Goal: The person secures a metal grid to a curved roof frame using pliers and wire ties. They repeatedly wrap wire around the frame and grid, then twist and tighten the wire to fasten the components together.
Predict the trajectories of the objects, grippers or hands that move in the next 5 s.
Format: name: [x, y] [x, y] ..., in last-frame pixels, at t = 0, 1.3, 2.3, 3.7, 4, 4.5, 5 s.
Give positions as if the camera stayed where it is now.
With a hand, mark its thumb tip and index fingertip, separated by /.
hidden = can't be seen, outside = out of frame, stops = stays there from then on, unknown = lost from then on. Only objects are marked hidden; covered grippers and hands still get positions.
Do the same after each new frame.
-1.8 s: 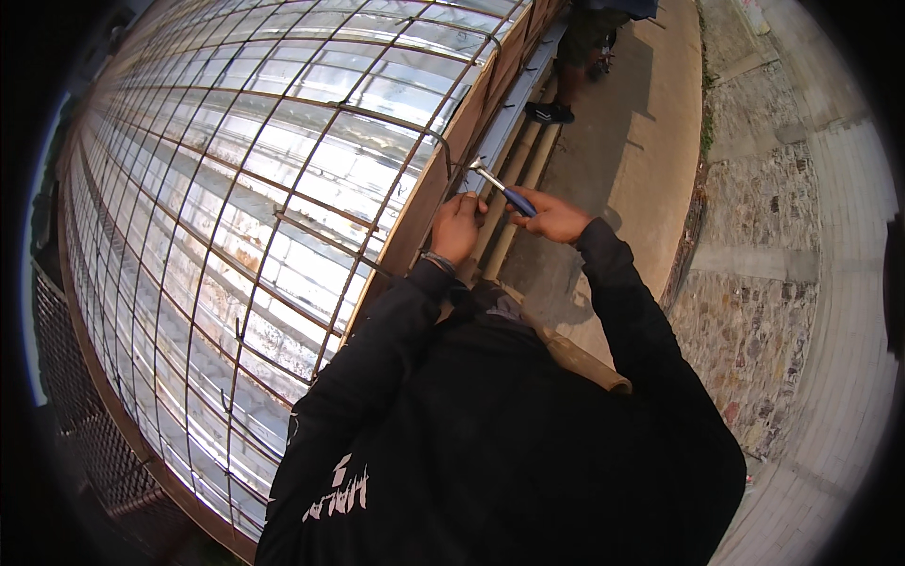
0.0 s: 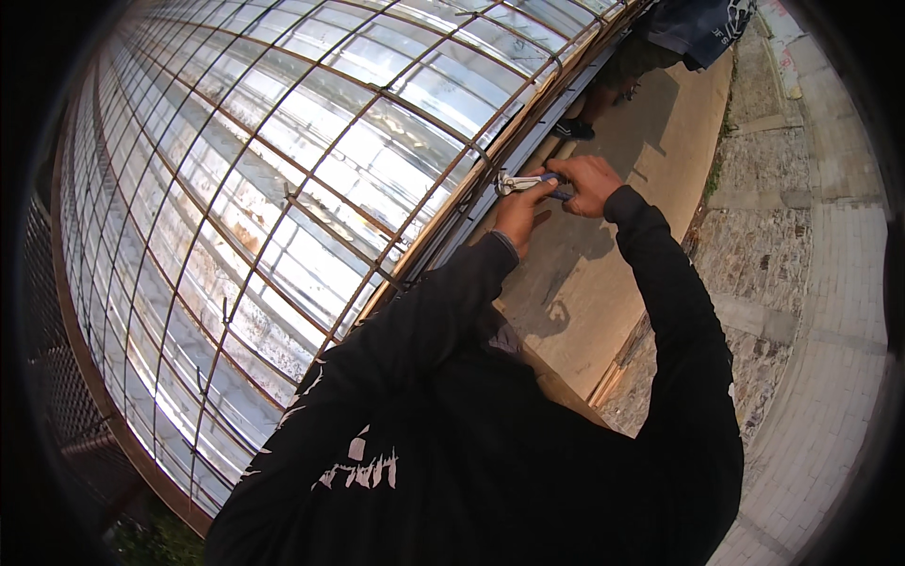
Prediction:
left hand: [549, 184]/[548, 176] [540, 156]/[547, 166] [557, 174]/[568, 181] [542, 157]/[554, 156] [537, 166]/[551, 173] [539, 170]/[550, 167] [541, 154]/[550, 155]
right hand: [569, 198]/[553, 173] [592, 212]/[567, 176] [595, 216]/[567, 196] [587, 197]/[571, 166] [577, 217]/[577, 205] [577, 218]/[571, 185] [591, 180]/[577, 164]

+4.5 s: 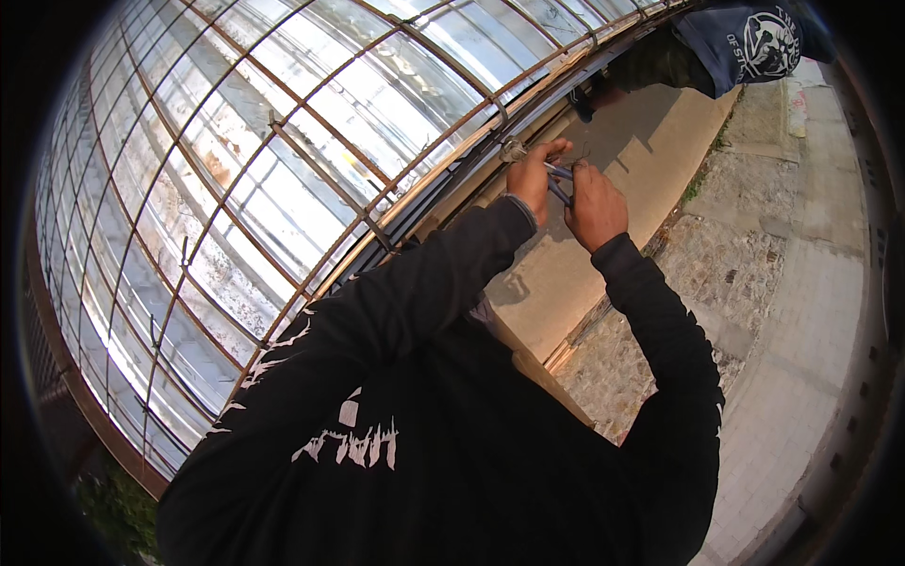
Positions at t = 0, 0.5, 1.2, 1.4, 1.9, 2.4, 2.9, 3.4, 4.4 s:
blue-handled pliers: [543, 168] [550, 145] [549, 163] [550, 156] [545, 172] [545, 158] [542, 175] [523, 192] [629, 182]
left hand: [547, 142]/[559, 141] [554, 127]/[562, 130] [549, 139]/[558, 152] [551, 145]/[557, 152] [546, 140]/[560, 155] [558, 148]/[563, 162] [546, 154]/[555, 161] [538, 156]/[542, 174] [501, 135]/[509, 192]
right hand: [575, 197]/[577, 165] [598, 164]/[588, 145] [582, 204]/[578, 169] [595, 182]/[580, 152] [580, 228]/[575, 206] [585, 181]/[581, 157] [576, 211]/[561, 198] [515, 241]/[529, 242] [613, 271]/[564, 215]

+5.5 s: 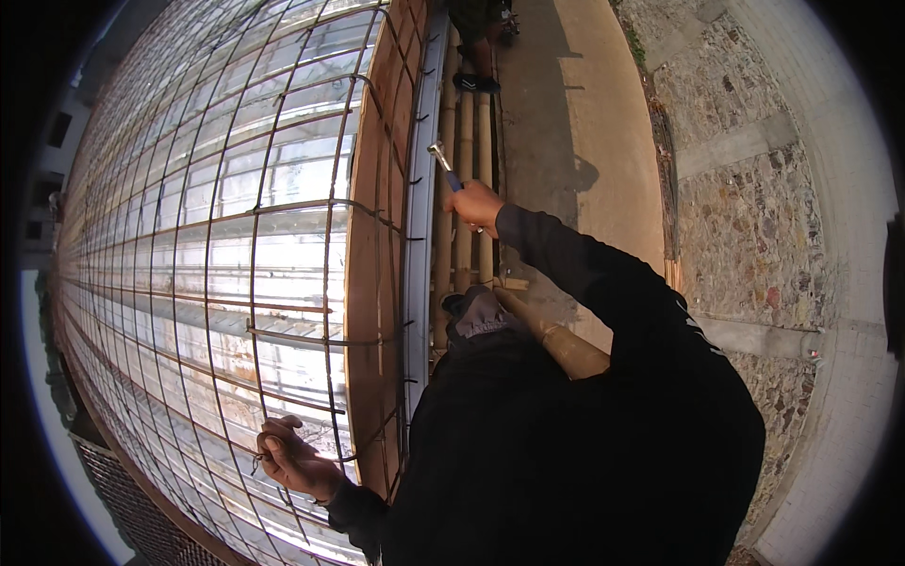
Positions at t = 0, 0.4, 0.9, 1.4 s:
blue-handled pliers: [447, 170] [403, 97] [410, 78] [343, 165]
piece of tie wire: [259, 458] [236, 438] [240, 450] hidden
left hand: [270, 436]/[289, 441] [246, 414]/[263, 426] [244, 428]/[264, 432] [298, 451]/[310, 460]
right hand: [443, 198]/[453, 201] [405, 136]/[414, 133] [405, 134]/[407, 117] [370, 214]/[360, 195]

